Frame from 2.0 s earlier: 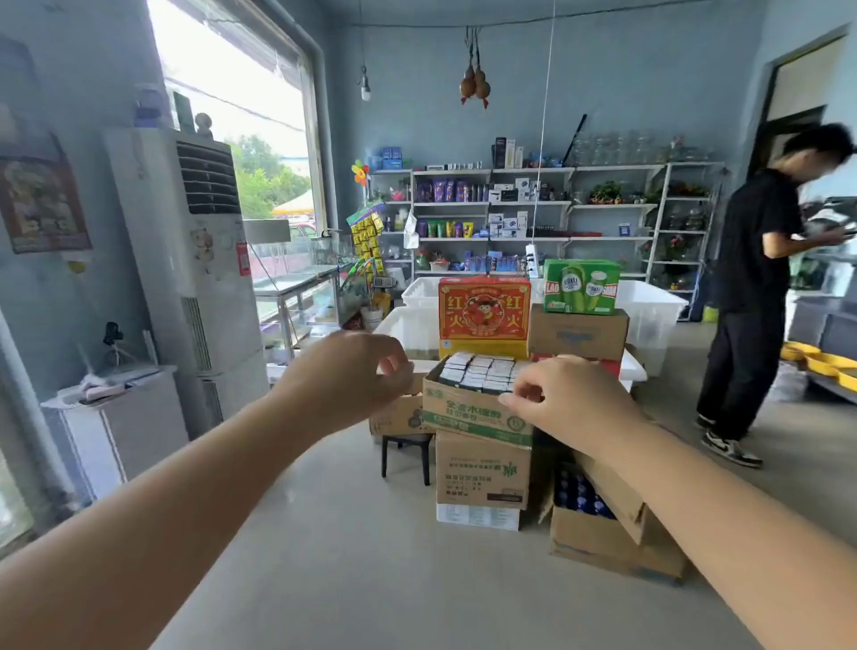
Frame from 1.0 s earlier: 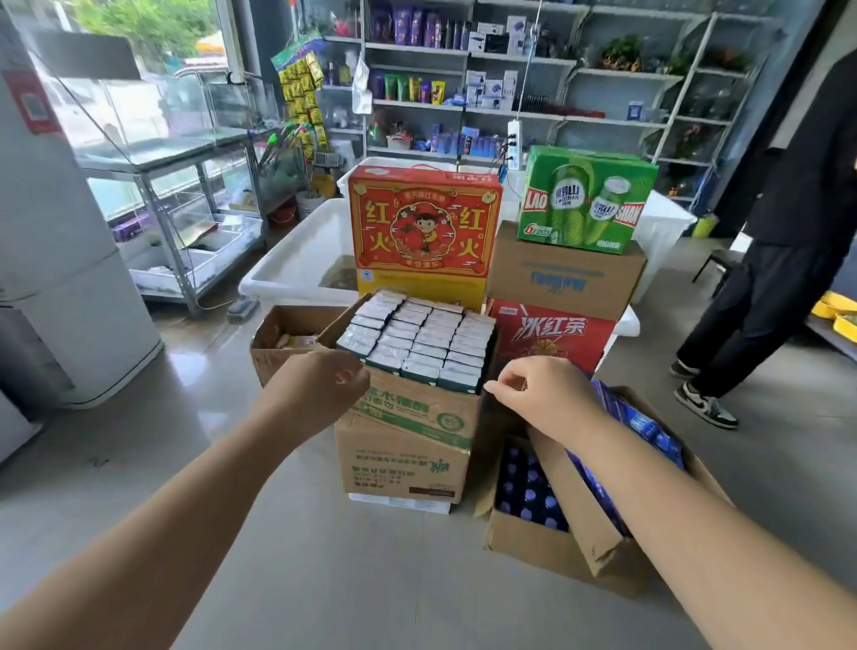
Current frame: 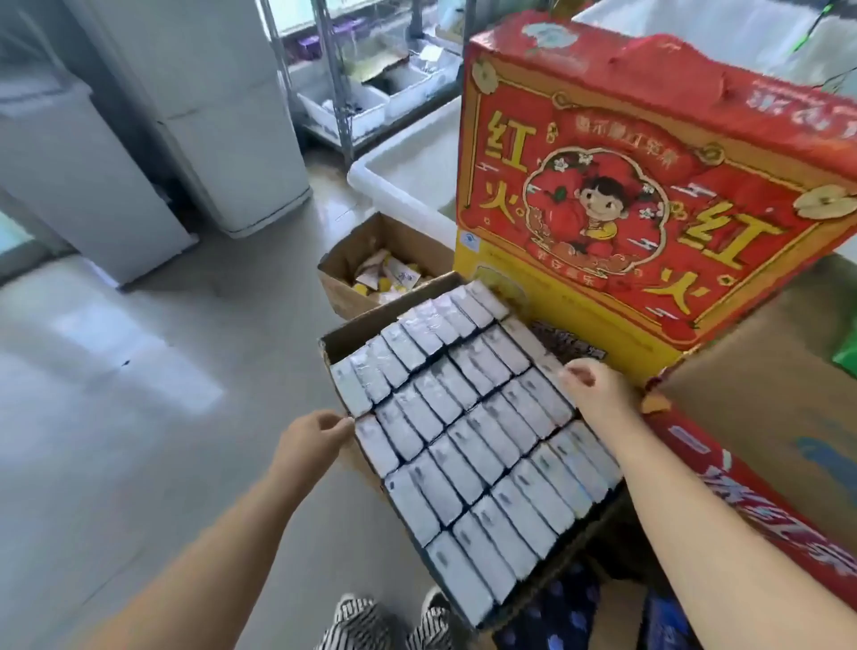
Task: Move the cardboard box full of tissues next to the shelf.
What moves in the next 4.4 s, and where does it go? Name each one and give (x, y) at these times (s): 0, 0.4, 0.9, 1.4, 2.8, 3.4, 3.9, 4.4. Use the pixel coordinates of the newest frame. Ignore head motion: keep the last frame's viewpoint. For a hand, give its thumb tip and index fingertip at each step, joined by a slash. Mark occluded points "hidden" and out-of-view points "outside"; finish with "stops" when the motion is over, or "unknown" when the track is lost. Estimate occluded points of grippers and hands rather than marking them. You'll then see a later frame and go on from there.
cardboard box of tissue packs: (471, 449) (476, 437) (476, 441) (347, 467) outside hidden hidden hidden
left hand: (350, 419)/(354, 435) (394, 431)/(373, 451) (392, 420)/(375, 446) (178, 477)/(212, 490) unknown
right hand: (559, 363)/(560, 368) (531, 347)/(548, 349) (518, 354)/(533, 365) (365, 339)/(414, 374) unknown

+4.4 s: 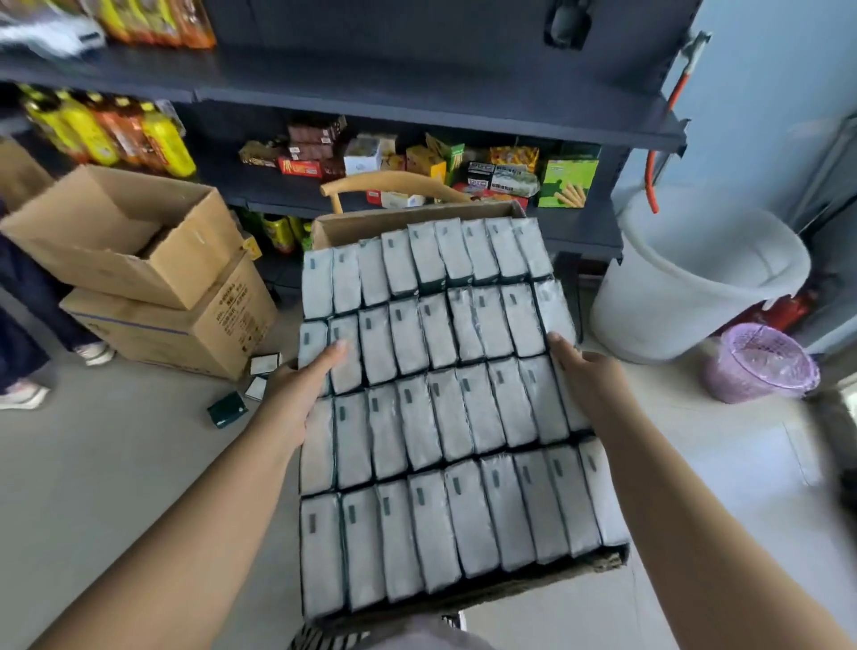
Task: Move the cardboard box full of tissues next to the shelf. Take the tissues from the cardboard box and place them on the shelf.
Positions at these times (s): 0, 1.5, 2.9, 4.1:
cardboard box of tissue packs: (446, 402) (389, 270) (387, 252) (375, 240)
left hand: (345, 331)/(328, 338) (343, 269)/(355, 282) (316, 241)/(308, 245) (241, 259)/(243, 264)
right hand: (551, 330)/(553, 365) (376, 193)/(392, 204) (403, 192)/(403, 194) (318, 272)/(326, 265)

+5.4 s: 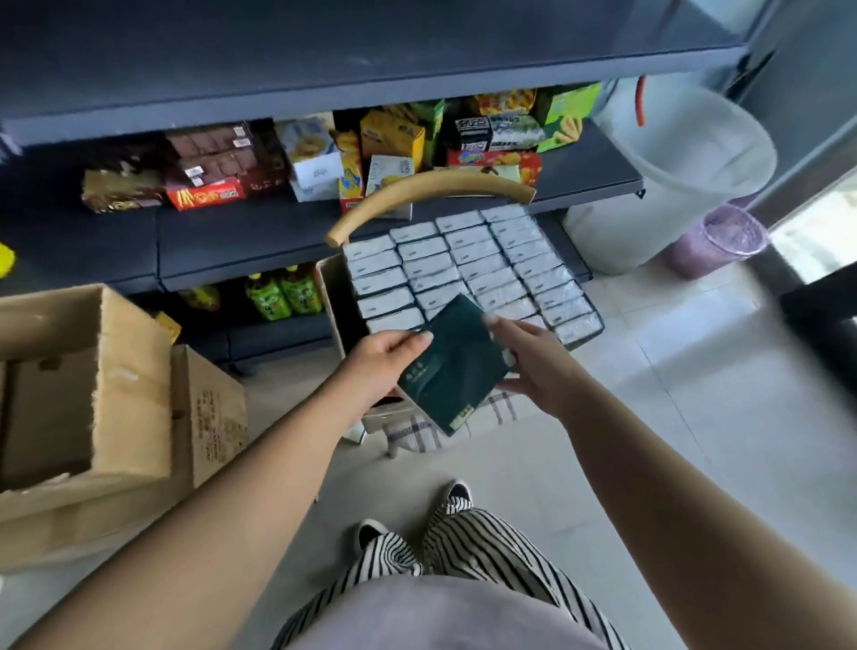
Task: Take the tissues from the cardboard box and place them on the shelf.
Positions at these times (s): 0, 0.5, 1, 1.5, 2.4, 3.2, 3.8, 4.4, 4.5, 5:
green tissue pack: (453, 365) (513, 383) (515, 378) (543, 335) (520, 315) (41, 117) hidden outside outside outside
green tissue pack: hidden (431, 376) (433, 369) (444, 321) (409, 308) outside hidden outside outside outside
left hand: (430, 330)/(432, 343) (398, 360)/(390, 364) (418, 379)/(406, 362) (430, 284)/(417, 292) (400, 316)/(357, 301) outside unknown
right hand: (480, 316)/(473, 329) (532, 366)/(521, 370) (534, 366)/(525, 368) (563, 325)/(556, 325) (539, 304)/(533, 306) (168, 91)/(141, 89) outside outside outside outside

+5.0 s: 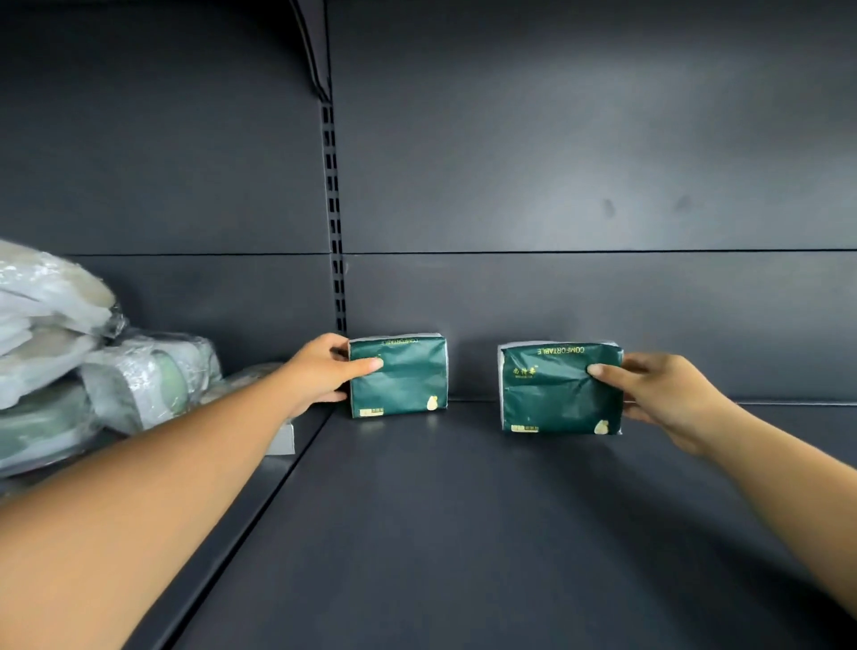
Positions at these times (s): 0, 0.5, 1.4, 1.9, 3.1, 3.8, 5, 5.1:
green tissue pack: (560, 389) (568, 394) (384, 382) (368, 377) (375, 402) (375, 402) hidden hidden
left hand: (379, 362)/(363, 352) (368, 381)/(355, 350) (317, 460)/(282, 471) (285, 503)/(253, 514) outside unknown
right hand: (587, 365)/(580, 361) (592, 375)/(590, 376) (409, 358)/(429, 362) (394, 352)/(419, 358) outside unknown

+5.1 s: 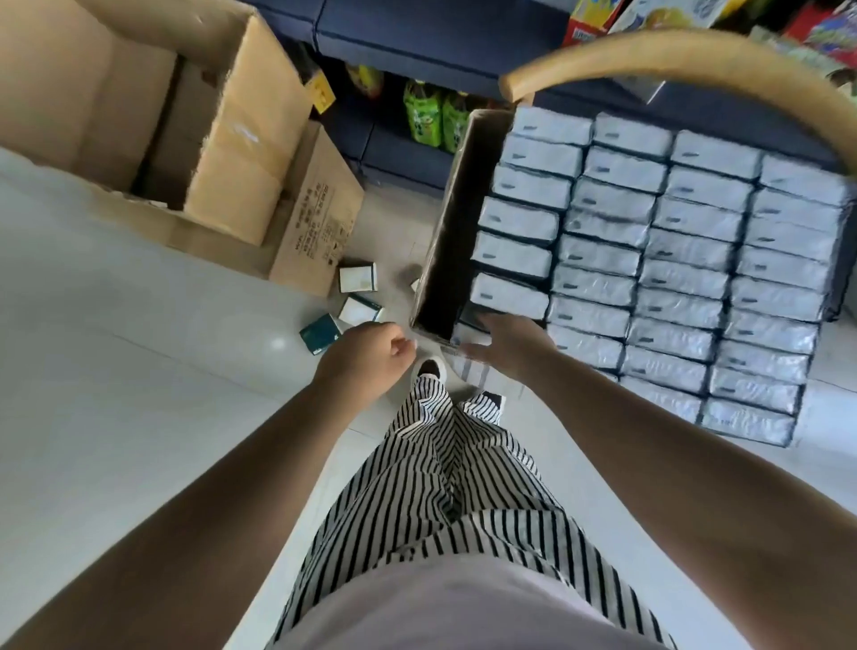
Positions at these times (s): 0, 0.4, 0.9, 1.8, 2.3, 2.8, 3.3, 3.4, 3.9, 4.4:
green tissue pack: (473, 335) (495, 316) (529, 313) (634, 341) (689, 342) (752, 409) (741, 392) (739, 391) (685, 235) hidden
green tissue pack: (509, 296) (509, 296) (509, 296) (527, 294) (549, 302) (609, 307) (601, 314) (603, 310) (408, 148) outside
left hand: (411, 332)/(399, 339) (421, 309)/(407, 321) (493, 293)/(487, 299) (505, 285)/(491, 272) (552, 228)/(530, 228) (648, 239)/(639, 238) (575, 315)/(555, 313) (582, 308)/(551, 299) (388, 142)/(364, 117) outside
right hand: (457, 340)/(475, 309) (492, 296)/(509, 324) (578, 273)/(554, 293) (660, 337)/(646, 339) (713, 338)/(692, 340) (769, 412)/(747, 405) (753, 386)/(742, 391) (743, 384)/(738, 386) (707, 224)/(713, 223) outside

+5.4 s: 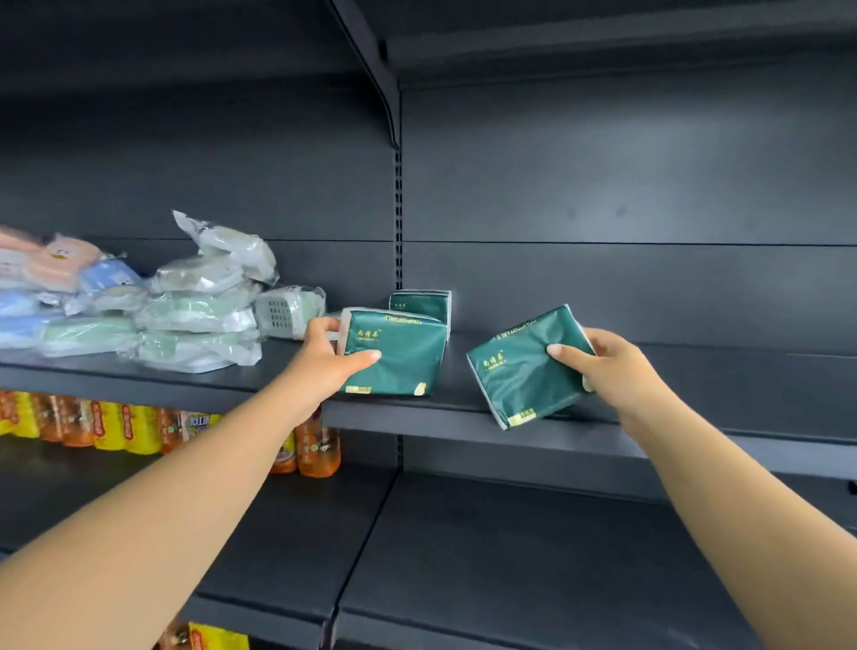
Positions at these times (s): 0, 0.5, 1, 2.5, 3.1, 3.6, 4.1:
green tissue pack: (532, 366) (531, 330) (537, 329) (411, 324) (412, 320) (412, 320) hidden
green tissue pack: (392, 352) (413, 327) (415, 320) (412, 296) hidden hidden hidden
left hand: (378, 345)/(344, 320) (398, 327)/(392, 313) (400, 322)/(400, 319) (355, 341)/(356, 338) (379, 334)/(380, 342) (468, 490)/(464, 495) outside
right hand: (550, 340)/(547, 341) (535, 310)/(538, 312) (548, 320)/(546, 318) (416, 320)/(427, 323) (449, 316)/(460, 313) (514, 559)/(528, 563) outside

